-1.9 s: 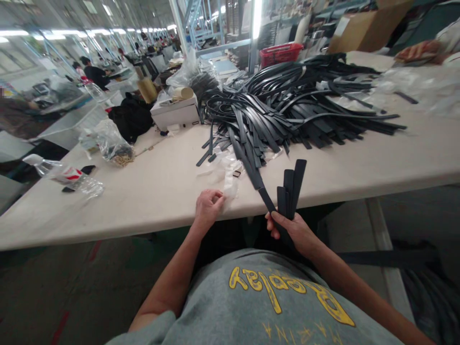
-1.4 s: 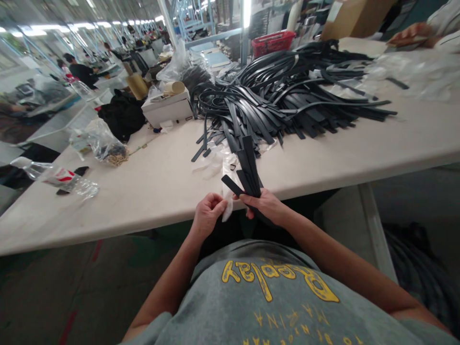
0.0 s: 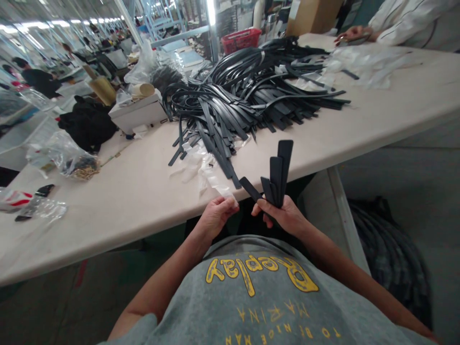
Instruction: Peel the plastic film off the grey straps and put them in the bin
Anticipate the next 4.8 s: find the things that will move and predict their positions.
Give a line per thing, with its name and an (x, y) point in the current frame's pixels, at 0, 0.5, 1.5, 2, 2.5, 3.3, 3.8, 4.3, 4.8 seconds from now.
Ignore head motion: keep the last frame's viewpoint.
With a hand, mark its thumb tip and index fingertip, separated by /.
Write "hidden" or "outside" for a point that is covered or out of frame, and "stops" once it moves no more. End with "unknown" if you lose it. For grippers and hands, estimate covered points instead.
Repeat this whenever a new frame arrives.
bunch of dark grey straps: (277, 182) (276, 205) (288, 202) (285, 208) (252, 193) (222, 215) (223, 212) (224, 208) (225, 204)
clear plastic film sleeve: (218, 184) (224, 182) (223, 174) (209, 163) (145, 147) (151, 210) (170, 203) (172, 205) (157, 204)
long dark grey strap: (250, 189) (258, 201) (255, 205) (248, 204) (197, 195) (178, 218) (188, 210) (189, 212) (178, 211)
left hand: (236, 199)/(234, 203) (246, 187)/(244, 191) (249, 195)/(253, 197) (244, 194)/(247, 193) (158, 174)/(160, 168) (188, 218)/(194, 218) (213, 224)/(219, 220) (218, 225)/(223, 221) (205, 219)/(209, 218)
right hand: (256, 201)/(254, 214) (264, 214)/(262, 224) (270, 216)/(269, 227) (263, 217)/(266, 230) (234, 214)/(237, 225) (215, 226)/(231, 234) unknown

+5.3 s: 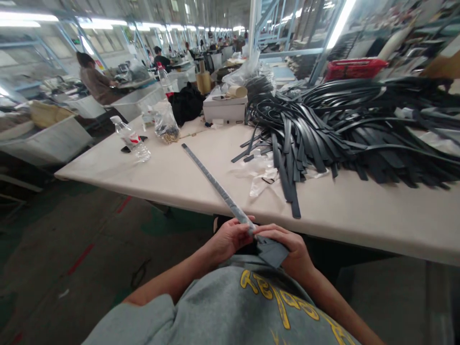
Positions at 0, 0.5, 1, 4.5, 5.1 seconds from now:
bunch of dark grey straps: (272, 251) (312, 255) outside (373, 263) (354, 255)
clear plastic film sleeve: (219, 190) (225, 217) (317, 267) hidden hidden
long dark grey strap: (231, 205) (218, 207) (329, 258) hidden hidden
left hand: (249, 221)/(251, 216) (188, 151)/(193, 146) (334, 245)/(333, 255) (195, 145)/(191, 143) (269, 196)/(267, 185)
right hand: (261, 245)/(255, 241) (285, 258)/(278, 265) (386, 232)/(363, 225) (360, 259)/(348, 251) (336, 247)/(323, 244)

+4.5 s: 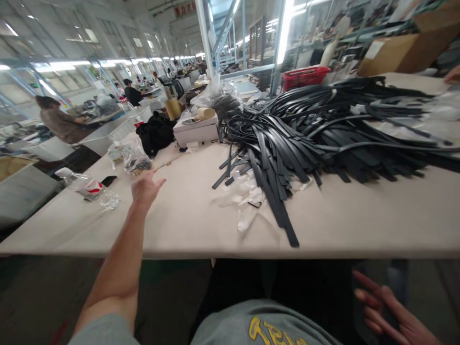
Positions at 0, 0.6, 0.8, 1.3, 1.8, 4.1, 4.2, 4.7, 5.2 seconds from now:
bunch of dark grey straps: (392, 287) (369, 285) (371, 288) (282, 253) (286, 208) (283, 240) (284, 244) (262, 254) (245, 248)
clear plastic film sleeve: (246, 216) (246, 216) (268, 207) (303, 333) outside (58, 207) (117, 230) (173, 251) (158, 267)
long dark grey strap: hidden hidden hidden hidden hidden (260, 269) (259, 277) (241, 269) (231, 261)
left hand: (167, 180)/(163, 178) (259, 225)/(254, 212) (264, 222)/(263, 224) (271, 291)/(279, 298) (242, 274)/(249, 261) (106, 213)/(116, 214) (151, 220)/(156, 226) (219, 246)/(220, 249) (224, 258)/(225, 256)
right hand: (376, 284)/(360, 274) (348, 280)/(332, 273) (350, 285)/(329, 276) (270, 257)/(264, 270) (264, 243)/(267, 245) (269, 269)/(267, 285) (266, 274)/(271, 288) (254, 273)/(262, 284) (245, 267)/(249, 276)

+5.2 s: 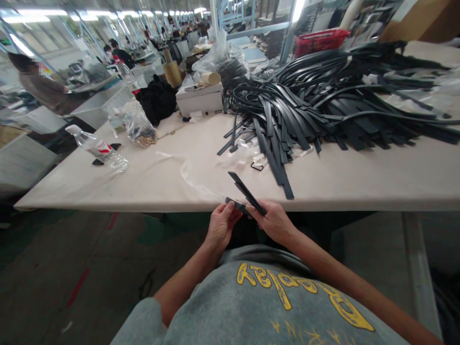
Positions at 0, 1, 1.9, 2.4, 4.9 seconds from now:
bunch of dark grey straps: (249, 196) (259, 213) (251, 212) (251, 216) (256, 216)
clear plastic film sleeve: (190, 179) (176, 183) (183, 195) (192, 195) (206, 191)
long dark grey strap: (237, 205) (215, 210) (204, 206) (208, 203) (218, 201)
left hand: (232, 201)/(231, 203) (227, 212)/(230, 211) (227, 212)/(231, 210) (227, 212)/(232, 211) (242, 213)/(245, 215)
right hand: (249, 208)/(251, 217) (251, 224)/(261, 237) (242, 222)/(253, 234) (244, 226)/(255, 238) (251, 228)/(261, 238)

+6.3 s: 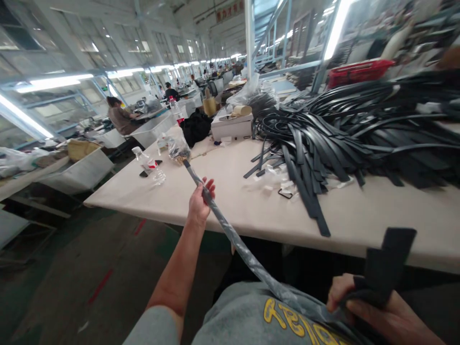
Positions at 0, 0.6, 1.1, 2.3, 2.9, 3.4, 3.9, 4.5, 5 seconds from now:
bunch of dark grey straps: (381, 273) (457, 213) outside outside hidden outside (344, 250) (336, 251) (368, 237)
clear plastic film sleeve: (241, 249) (351, 289) (407, 329) outside hidden hidden hidden hidden hidden
clear plastic film sleeve: hidden hidden hidden hidden hidden hidden (283, 178) (273, 179) (278, 182)
long dark grey strap: (234, 240) (362, 264) (427, 299) outside hidden hidden hidden hidden hidden
left hand: (202, 184)/(206, 178) (343, 253)/(349, 250) (412, 312)/(409, 317) (338, 278)/(323, 258) (343, 289)/(327, 269) (346, 289)/(340, 274) (336, 262)/(341, 261) (273, 191)/(265, 188) (271, 196)/(272, 198)
right hand: (342, 290)/(337, 306) (391, 220)/(365, 216) outside/(435, 263) unknown

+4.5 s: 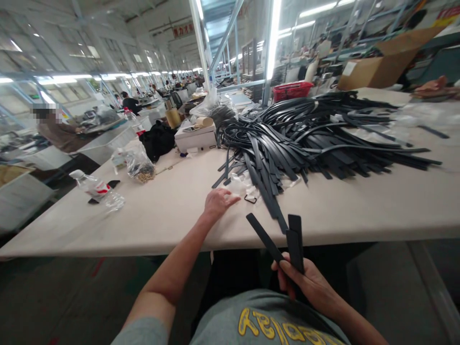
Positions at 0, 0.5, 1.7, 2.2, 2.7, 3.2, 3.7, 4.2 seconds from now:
bunch of dark grey straps: (294, 247) (314, 228) (263, 214) (318, 209) (274, 237) (234, 278) (227, 281) (236, 245)
clear plastic film sleeve: (237, 187) (240, 191) (273, 242) (217, 275) (160, 308) (187, 255) (184, 258) (182, 263)
left hand: (239, 199)/(232, 196) (237, 205)/(238, 206) (271, 236)/(272, 242) unknown
right hand: (279, 260)/(273, 271) (294, 238)/(285, 247) (266, 229)/(261, 233) (298, 220)/(288, 218) (266, 256)/(267, 268) (251, 279)/(245, 283) (243, 280)/(241, 287) (230, 262)/(223, 253)

